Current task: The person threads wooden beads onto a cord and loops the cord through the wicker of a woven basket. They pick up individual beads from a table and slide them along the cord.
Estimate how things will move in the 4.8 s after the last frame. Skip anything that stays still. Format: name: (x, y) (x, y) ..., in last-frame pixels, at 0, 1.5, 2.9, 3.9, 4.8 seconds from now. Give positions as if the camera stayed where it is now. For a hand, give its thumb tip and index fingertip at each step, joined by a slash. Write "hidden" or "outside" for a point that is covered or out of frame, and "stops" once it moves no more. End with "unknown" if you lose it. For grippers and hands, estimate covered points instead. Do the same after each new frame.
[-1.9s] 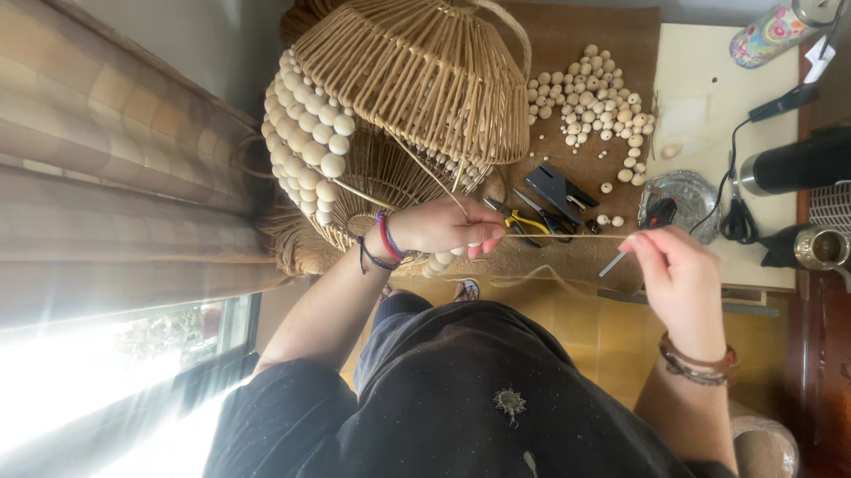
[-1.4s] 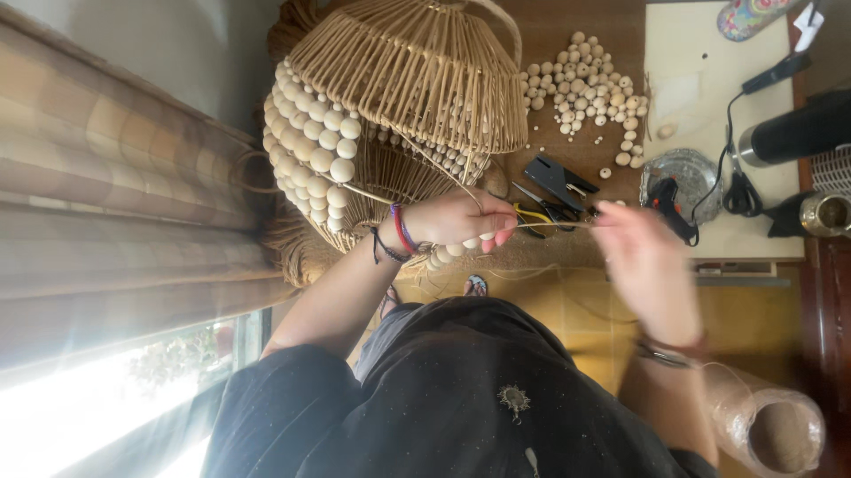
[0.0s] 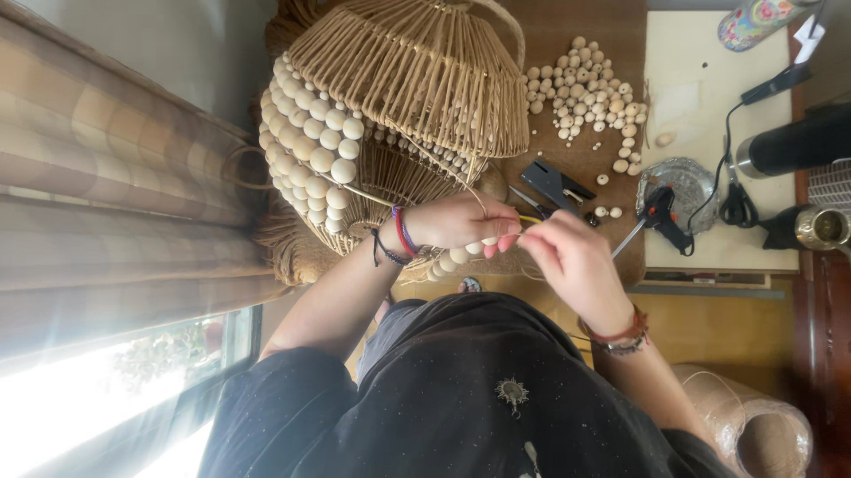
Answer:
right hand: (534, 242)/(535, 233) (609, 217)/(605, 215) (536, 239)/(536, 237) (543, 233)/(549, 205) (548, 235)/(545, 218)

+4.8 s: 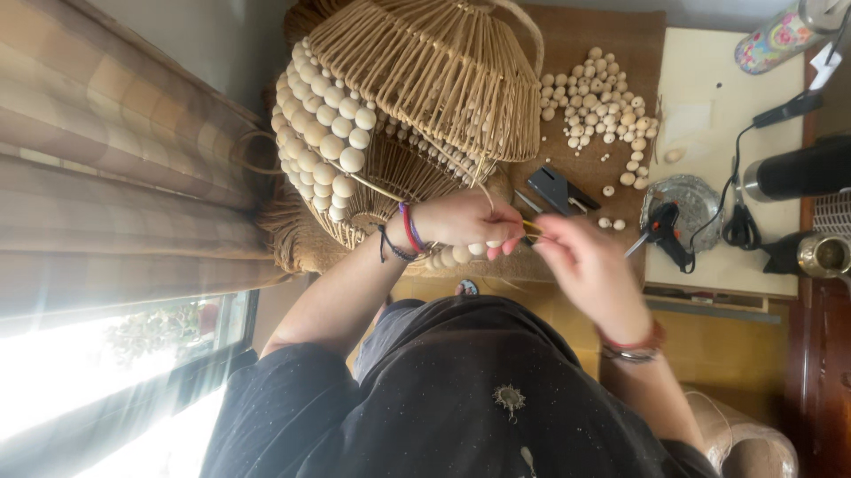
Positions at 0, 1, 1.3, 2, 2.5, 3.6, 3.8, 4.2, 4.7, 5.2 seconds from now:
woven wicker basket with bead rows: (406, 118) (406, 118) (406, 118) (406, 118) (406, 118) (406, 118) (406, 118) (402, 119) (400, 138) (400, 134)
cord strung with wooden beads: (461, 252) (456, 253) (457, 256) (561, 248) (529, 256) (531, 250) (533, 249) (508, 275) (386, 283) (351, 300)
left hand: (517, 236)/(507, 256) (512, 238)/(505, 257) (514, 240)/(510, 258) (507, 208)/(522, 213) (529, 270)/(527, 254) (521, 254)/(510, 264) (519, 250)/(506, 261) (498, 277)/(501, 272) (379, 292)/(382, 281) (355, 307)/(355, 299)
right hand: (551, 238)/(550, 221) (526, 242)/(534, 212) (519, 258)/(520, 219) (581, 254)/(582, 251) (533, 258)/(538, 252) (562, 251)/(564, 264) (575, 237)/(570, 249) (476, 220)/(470, 221) (479, 221)/(481, 221) (474, 225)/(478, 224)

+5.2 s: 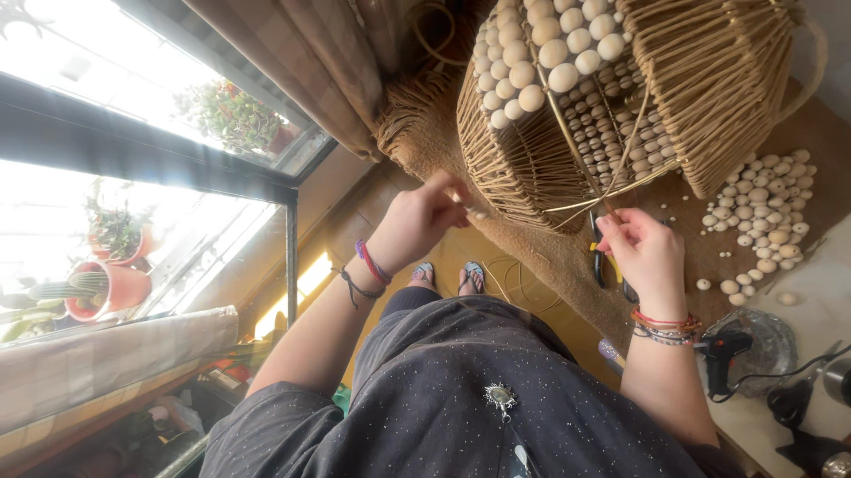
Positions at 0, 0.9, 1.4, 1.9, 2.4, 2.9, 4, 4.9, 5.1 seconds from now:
woven wicker basket with bead rows: (618, 90) (594, 89) (596, 93) (593, 102) (595, 103) (599, 107) stops
cord strung with wooden beads: (465, 204) (399, 206) (403, 199) (410, 221) (418, 228) (417, 210) (450, 204) (475, 187) (473, 199)
left hand: (465, 213)/(469, 206) (360, 193)/(361, 192) (370, 205)/(357, 214) (372, 225)/(363, 234) (378, 229)/(377, 242) (376, 217)/(383, 230) (401, 226)/(407, 234) (415, 214)/(425, 220) (409, 203)/(415, 213)
right hand: (603, 221)/(604, 223) (587, 221)/(604, 230) (603, 219)/(607, 226) (608, 216)/(610, 224) (612, 215)/(610, 224) (618, 221)/(621, 230) (618, 230)/(619, 238) (608, 228)/(608, 247) (579, 206)/(608, 250)

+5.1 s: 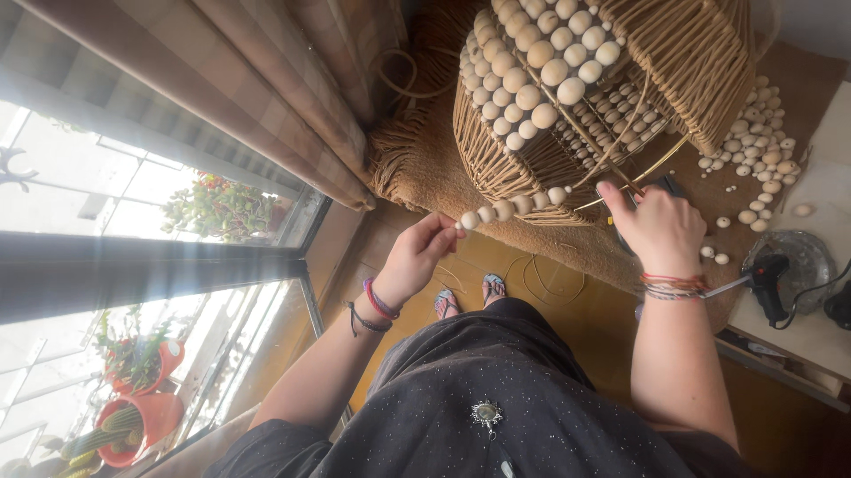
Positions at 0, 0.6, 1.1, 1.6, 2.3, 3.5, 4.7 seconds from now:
woven wicker basket with bead rows: (601, 93) (601, 87) (604, 87) (605, 75) (600, 62) (597, 60) (590, 79)
cord strung with wooden beads: (513, 207) (510, 188) (528, 185) (543, 179) (552, 145) (574, 123) (575, 126)
left hand: (454, 231)/(461, 238) (449, 219)/(455, 229) (468, 215)/(473, 223) (486, 215)/(486, 223) (498, 191)/(501, 198) (523, 169)/(524, 178) (516, 171)/(504, 187)
right hand: (606, 183)/(642, 215) (636, 176)/(617, 159) (590, 170)/(608, 160) (582, 171)/(610, 179) (576, 162)/(584, 156) (577, 125)/(582, 170) (592, 131)/(584, 170)

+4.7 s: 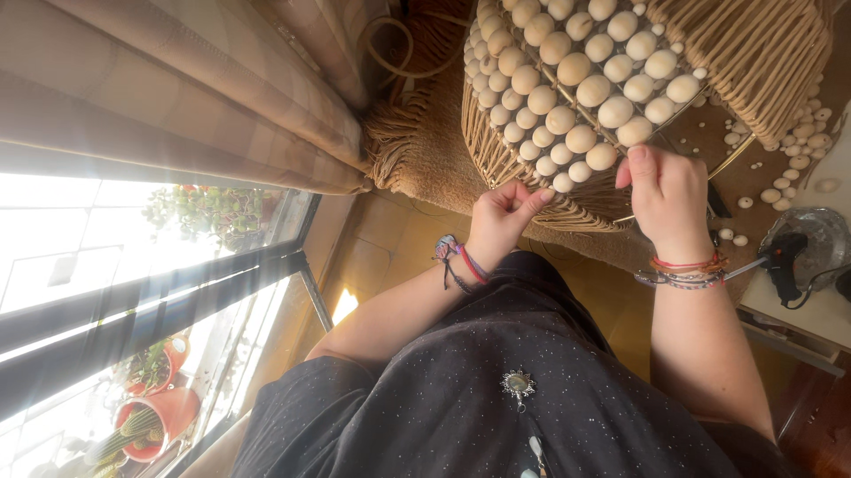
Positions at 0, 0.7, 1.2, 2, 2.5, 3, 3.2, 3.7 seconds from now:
woven wicker basket with bead rows: (638, 82) (635, 75) (628, 51) (609, 51) (598, 48) (605, 44) (616, 41) (667, 37)
cord strung with wooden beads: (620, 143) (620, 137) (621, 119) (611, 120) (602, 123) (608, 121) (612, 120) (620, 149)
left hand: (548, 194)/(533, 209) (509, 207)/(510, 205) (514, 216)/(532, 195) (506, 205)/(517, 193) (495, 208)/(505, 192) (501, 206)/(508, 196) (518, 214)/(516, 200) (658, 70)/(691, 40)
right hand: (639, 148)/(623, 187) (645, 155)/(645, 156) (639, 213)/(644, 224) (533, 168)/(534, 164) (524, 170)/(528, 161) (528, 176)/(533, 151) (539, 160)/(537, 154) (594, 142)/(576, 133)

